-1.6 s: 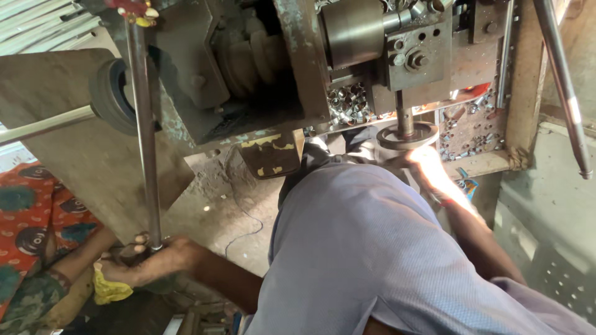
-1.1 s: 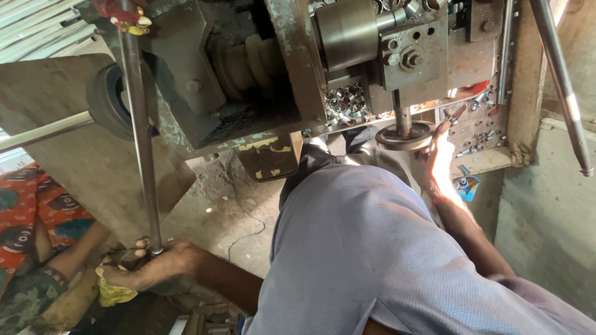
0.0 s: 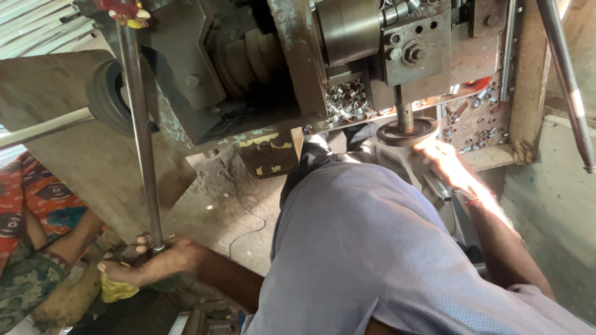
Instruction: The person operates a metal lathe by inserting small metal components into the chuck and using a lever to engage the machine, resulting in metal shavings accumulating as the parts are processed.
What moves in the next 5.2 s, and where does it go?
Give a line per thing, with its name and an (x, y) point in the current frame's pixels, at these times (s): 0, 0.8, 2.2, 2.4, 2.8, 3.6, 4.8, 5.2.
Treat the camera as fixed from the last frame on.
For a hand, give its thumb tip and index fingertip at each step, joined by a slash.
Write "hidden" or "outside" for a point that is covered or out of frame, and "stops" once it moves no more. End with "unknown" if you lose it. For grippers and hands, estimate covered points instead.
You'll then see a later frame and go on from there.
left hand: (107, 269)/(105, 254) (104, 267)/(106, 253) (105, 266)/(113, 253) (140, 252)/(124, 259) (106, 269)/(106, 253) (105, 267)/(110, 254) (146, 245)/(119, 266) (106, 268)/(110, 255)
right hand: (409, 145)/(400, 144) (407, 133)/(399, 131) (415, 140)/(405, 137) (399, 149)/(391, 145) (385, 147)/(381, 145) (458, 109)/(432, 137) (391, 140)/(389, 127) (416, 133)/(403, 131)

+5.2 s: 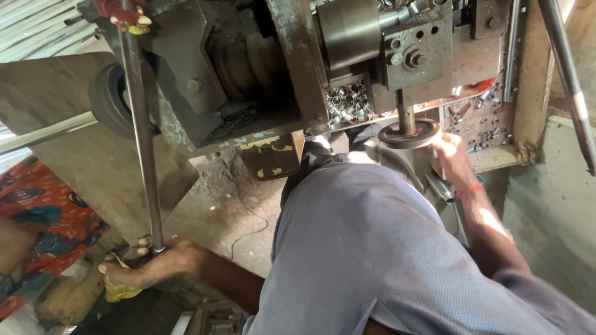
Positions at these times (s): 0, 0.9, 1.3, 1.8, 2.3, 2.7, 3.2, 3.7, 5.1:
left hand: (109, 270)/(112, 257) (113, 270)/(111, 256) (126, 267)/(108, 266) (147, 254)/(117, 270) (110, 272)/(104, 259) (114, 273)/(104, 260) (116, 274)/(107, 258) (129, 258)/(108, 267) (110, 270)/(111, 252)
right hand: (417, 135)/(404, 133) (465, 115)/(439, 139) (401, 139)/(394, 133) (396, 136)/(385, 132) (404, 140)/(398, 137) (462, 117)/(435, 142) (435, 126)/(423, 151) (407, 154)/(398, 155) (457, 115)/(434, 142)

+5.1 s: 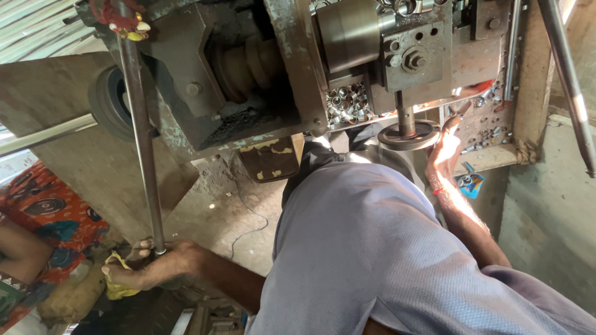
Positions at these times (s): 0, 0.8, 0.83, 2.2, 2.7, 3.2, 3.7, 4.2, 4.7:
left hand: (110, 274)/(111, 255) (112, 271)/(113, 258) (112, 271)/(113, 258) (110, 272)/(112, 257) (108, 273)/(113, 257) (124, 268)/(110, 265) (107, 270)/(109, 260) stops
right hand: (457, 116)/(434, 143) (418, 142)/(406, 142) (414, 148)/(402, 149) (460, 115)/(433, 142) (398, 144)/(395, 141) (389, 154)/(389, 151) (393, 151)/(381, 141) (440, 125)/(424, 143) (462, 114)/(435, 136)

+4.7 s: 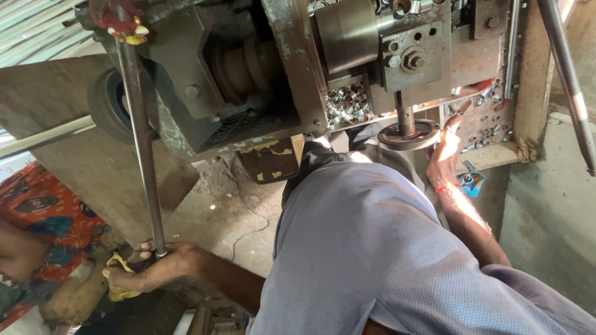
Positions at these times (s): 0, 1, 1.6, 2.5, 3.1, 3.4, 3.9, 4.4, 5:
left hand: (109, 275)/(109, 259) (148, 253)/(122, 271) (108, 274)/(114, 265) (115, 277)/(105, 263) (123, 275)/(123, 261) (121, 273)/(111, 265) (107, 272)/(117, 262) (112, 274)/(113, 259) (112, 272)/(120, 261)
right hand: (462, 113)/(436, 135) (401, 135)/(402, 132) (400, 145)/(396, 154) (411, 137)/(408, 145) (392, 151)/(386, 144) (387, 147)/(383, 141) (403, 150)/(400, 151) (458, 116)/(434, 141) (400, 141)/(396, 135)

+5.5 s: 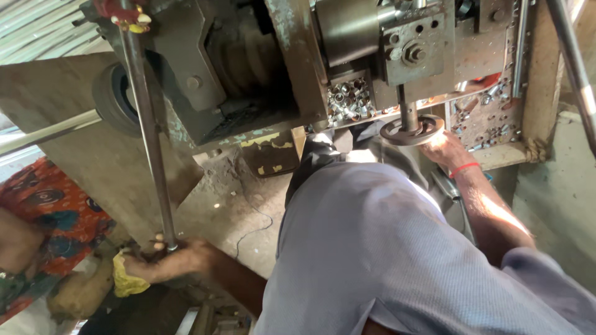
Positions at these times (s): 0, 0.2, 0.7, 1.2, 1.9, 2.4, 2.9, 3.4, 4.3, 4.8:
left hand: (124, 265)/(125, 249) (110, 263)/(115, 250) (108, 261)/(120, 253) (112, 262)/(114, 251) (112, 260)/(116, 252) (115, 261)/(116, 249) (108, 262)/(111, 251) (110, 261)/(116, 250) (122, 260)/(120, 253) (108, 261)/(117, 253)
right hand: (392, 137)/(390, 128) (386, 148)/(382, 149) (417, 135)/(411, 150) (461, 108)/(436, 134) (415, 138)/(411, 139) (385, 142)/(377, 135) (396, 146)/(398, 145) (460, 112)/(433, 141) (395, 151)/(388, 149) (404, 142)/(393, 135)

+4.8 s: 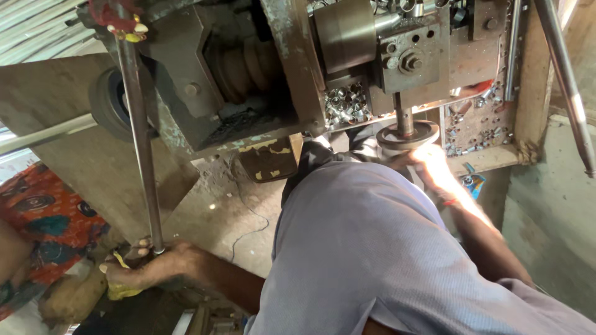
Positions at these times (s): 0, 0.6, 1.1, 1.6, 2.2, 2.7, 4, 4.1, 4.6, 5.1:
left hand: (104, 267)/(113, 258) (103, 268)/(116, 257) (106, 270)/(115, 257) (112, 270)/(109, 257) (107, 268)/(112, 256) (105, 269)/(113, 257) (122, 274)/(119, 258) (123, 274)/(121, 257) (107, 268)/(114, 257) (106, 269)/(119, 258)
right hand: (399, 147)/(390, 139) (457, 115)/(434, 142) (436, 126)/(425, 141) (404, 149)/(395, 147) (397, 148)/(386, 143) (438, 126)/(421, 145) (390, 150)/(385, 145) (395, 142)/(392, 135) (408, 143)/(401, 136) (457, 117)/(436, 147)

